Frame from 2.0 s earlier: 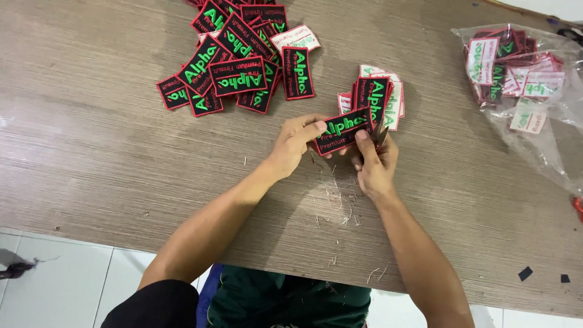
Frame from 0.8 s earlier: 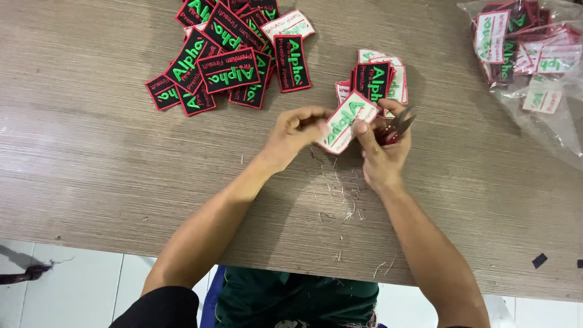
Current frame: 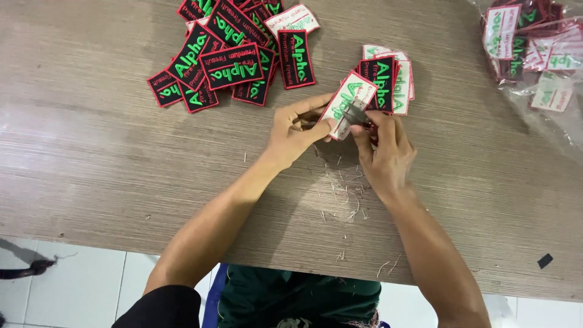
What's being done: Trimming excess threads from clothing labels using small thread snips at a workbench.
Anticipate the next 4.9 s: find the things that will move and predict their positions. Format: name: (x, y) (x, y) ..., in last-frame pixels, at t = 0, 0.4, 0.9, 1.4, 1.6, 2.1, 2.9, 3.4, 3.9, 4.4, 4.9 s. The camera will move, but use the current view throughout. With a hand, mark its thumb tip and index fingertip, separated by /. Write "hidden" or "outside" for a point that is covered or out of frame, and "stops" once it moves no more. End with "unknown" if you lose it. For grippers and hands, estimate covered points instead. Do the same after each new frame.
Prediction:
red-handled thread snips: (364, 122) (368, 126) (380, 125) (417, 128) (382, 131) (432, 119) (368, 127) (371, 132) (426, 117) (366, 123) (367, 127)
black and red Alpha label: (348, 106) (351, 110) (356, 119) (357, 133) (353, 139) (350, 125) (333, 128) (333, 133) (335, 136) (332, 127) (332, 130)
left hand: (334, 123)/(334, 97) (340, 126)/(339, 102) (343, 129)/(344, 105) (339, 139)/(347, 118) (336, 142)/(347, 124) (332, 128)/(338, 111) (333, 124)/(340, 110) (329, 129)/(338, 95) (330, 131)/(344, 118) (328, 126)/(338, 107) (332, 129)/(341, 121)
right hand: (356, 126)/(369, 116) (358, 127)/(370, 122) (371, 131)/(382, 123) (400, 115)/(395, 121) (358, 128)/(371, 113) (415, 110)/(407, 113) (353, 127)/(371, 120) (358, 129)/(370, 126) (408, 106)/(401, 112) (359, 127)/(372, 118) (354, 127)/(367, 120)

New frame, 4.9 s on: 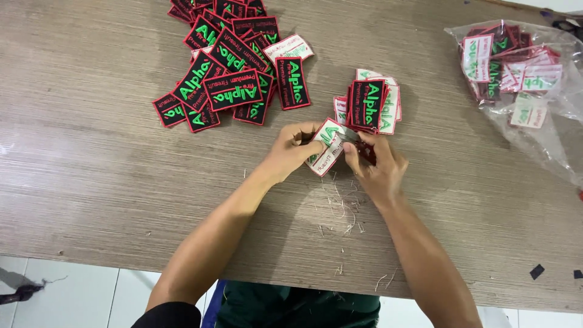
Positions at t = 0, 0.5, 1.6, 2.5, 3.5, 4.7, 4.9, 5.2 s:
red-handled thread snips: (359, 144) (369, 144) (356, 132) (356, 145) (367, 152) (389, 144) (392, 139) (383, 144)
black and red Alpha label: (327, 147) (328, 148) (334, 122) (336, 120) (342, 126) (348, 139) (356, 126) (354, 127)
left hand: (327, 146)/(335, 138) (326, 147)/(338, 133) (329, 135)/(332, 130) (329, 131)/(333, 125) (329, 134)/(334, 128) (334, 137)/(332, 110) (316, 123)/(323, 118) (335, 139)/(333, 124)
right hand: (347, 144)/(359, 137) (358, 140)/(365, 138) (350, 136)/(362, 124) (346, 147)/(361, 138) (345, 158)/(358, 135) (357, 136)/(360, 143) (370, 127)/(367, 146) (376, 141)/(386, 133)

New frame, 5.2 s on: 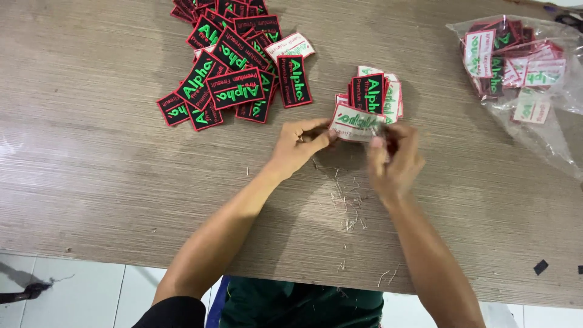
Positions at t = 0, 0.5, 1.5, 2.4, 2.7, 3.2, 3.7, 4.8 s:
red-handled thread snips: (386, 140) (362, 138) (360, 142) (379, 139) (371, 142) (362, 143) (369, 143) (379, 140)
black and red Alpha label: (357, 124) (359, 125) (353, 129) (354, 131) (347, 134) (335, 156) (337, 152) (347, 134)
left hand: (338, 136)/(336, 121) (338, 134)/(339, 121) (337, 137)/(337, 129) (317, 109)/(325, 114) (333, 131)/(329, 121) (334, 137)/(339, 128) (333, 129)/(337, 123) (346, 143)/(339, 121)
right hand: (379, 137)/(388, 130) (353, 140)/(368, 136) (351, 143)/(364, 139) (357, 131)/(363, 142) (354, 138)/(374, 125) (349, 141)/(364, 142) (356, 140)/(370, 135) (361, 131)/(359, 149)

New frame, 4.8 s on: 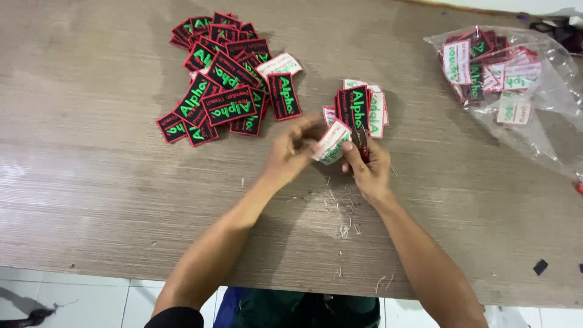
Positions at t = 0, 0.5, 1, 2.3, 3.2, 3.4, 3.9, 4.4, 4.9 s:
red-handled thread snips: (363, 146) (375, 140) (377, 139) (375, 127) (378, 136) (366, 144) (358, 141) stops
black and red Alpha label: (332, 142) (329, 141) (334, 141) (242, 92) stops
black and red Alpha label: (353, 108) (353, 108) (353, 108) (355, 105) (303, 120) (314, 131) (299, 115) (322, 137) (324, 136)
left hand: (332, 150)/(324, 130) (292, 125)/(304, 106) (282, 121)/(270, 91) (343, 176)/(352, 145) (304, 128)/(299, 120) (313, 136)/(311, 131) (300, 118)/(302, 127) (323, 136)/(318, 150) (288, 113)/(292, 101)
right hand: (345, 138)/(345, 155) (352, 139)/(353, 136) (357, 135)/(357, 132) (350, 129)/(370, 128) (365, 127)/(356, 149) (351, 138)/(342, 138) (341, 138)/(338, 143) (333, 145)/(335, 150) (337, 145)/(338, 157)

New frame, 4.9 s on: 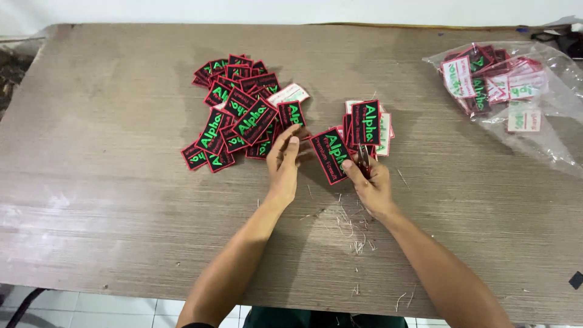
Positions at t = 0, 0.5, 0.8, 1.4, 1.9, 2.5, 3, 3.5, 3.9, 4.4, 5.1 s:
red-handled thread snips: (364, 160) (355, 173) (362, 169) hidden hidden hidden hidden hidden hidden hidden hidden
black and red Alpha label: (332, 156) (321, 166) (324, 159) (312, 149) stops
left hand: (296, 136)/(299, 125) (321, 145)/(318, 144) (327, 152)/(318, 138) (325, 155)/(317, 154) (322, 158)/(314, 152) (316, 156)/(311, 149) (330, 159)/(324, 152) (329, 160)/(324, 156) stops
right hand: (345, 163)/(347, 175) (333, 173)/(339, 178) (335, 170)/(341, 169) (350, 155)/(340, 172) (348, 157)/(341, 177) stops

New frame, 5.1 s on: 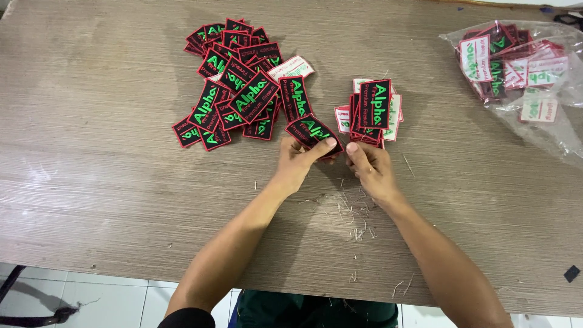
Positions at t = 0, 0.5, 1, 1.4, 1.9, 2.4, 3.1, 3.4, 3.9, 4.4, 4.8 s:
red-handled thread snips: hidden hidden hidden hidden hidden (358, 153) (368, 148) (359, 147) (361, 145) (368, 148) (372, 148)
black and red Alpha label: (314, 136) (319, 136) (320, 137) (315, 126) (343, 129) (327, 140) (335, 136) (342, 136) (343, 142) (344, 154) (348, 150)
left hand: (336, 142)/(331, 140) (340, 144)/(333, 147) (341, 144)/(338, 144) (321, 131)/(321, 148) (326, 170)/(337, 116) (325, 139)/(319, 123) (321, 133)/(318, 124) (336, 140)/(334, 128) (336, 142)/(334, 132) (338, 145)/(336, 134) (307, 123)/(318, 121)
right hand: (349, 142)/(346, 165) (350, 143)/(346, 164) (360, 135)/(350, 159) (367, 136)/(349, 154) (353, 143)/(350, 146) (334, 154)/(340, 156) (373, 147)/(369, 142) (348, 149)/(361, 142) (350, 143)/(360, 141) (349, 144)/(355, 149) (353, 142)/(358, 154)

